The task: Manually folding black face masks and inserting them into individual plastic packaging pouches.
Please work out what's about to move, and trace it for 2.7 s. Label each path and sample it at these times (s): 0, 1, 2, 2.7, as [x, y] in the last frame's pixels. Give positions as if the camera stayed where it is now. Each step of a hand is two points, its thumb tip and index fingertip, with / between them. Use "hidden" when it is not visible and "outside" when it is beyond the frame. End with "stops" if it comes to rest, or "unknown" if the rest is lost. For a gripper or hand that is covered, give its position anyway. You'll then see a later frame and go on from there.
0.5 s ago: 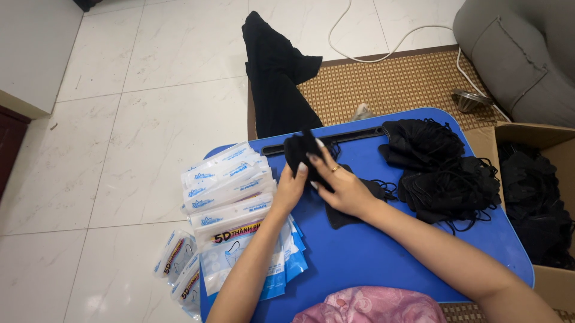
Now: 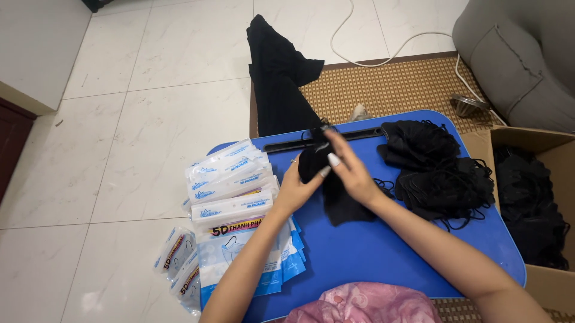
stack of black face masks: [315, 160] [316, 161] [305, 149] [313, 161]
left hand: [325, 171]/[316, 154] [325, 171]/[316, 156] [311, 152]/[303, 140] [314, 168]/[309, 158]
right hand: [332, 159]/[330, 129] [301, 172]/[305, 150] [315, 159]/[316, 131] [324, 171]/[316, 152]

